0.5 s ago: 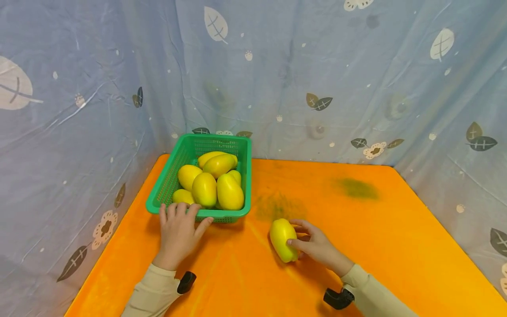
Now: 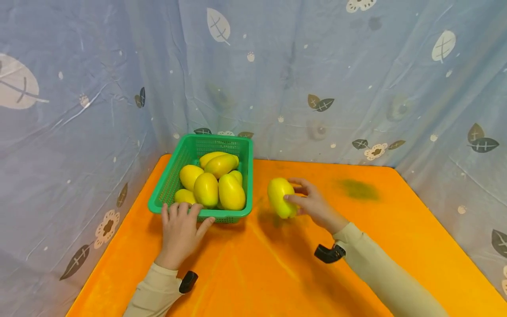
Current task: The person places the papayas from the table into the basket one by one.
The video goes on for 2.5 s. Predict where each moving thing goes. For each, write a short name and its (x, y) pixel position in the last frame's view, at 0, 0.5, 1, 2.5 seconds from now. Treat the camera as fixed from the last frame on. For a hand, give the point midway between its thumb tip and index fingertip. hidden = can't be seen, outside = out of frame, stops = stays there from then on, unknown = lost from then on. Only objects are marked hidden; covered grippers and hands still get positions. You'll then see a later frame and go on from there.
yellow papaya: (282, 197) (244, 156) (237, 169) (240, 165)
right hand: (286, 189) (248, 147) (239, 160) (339, 188)

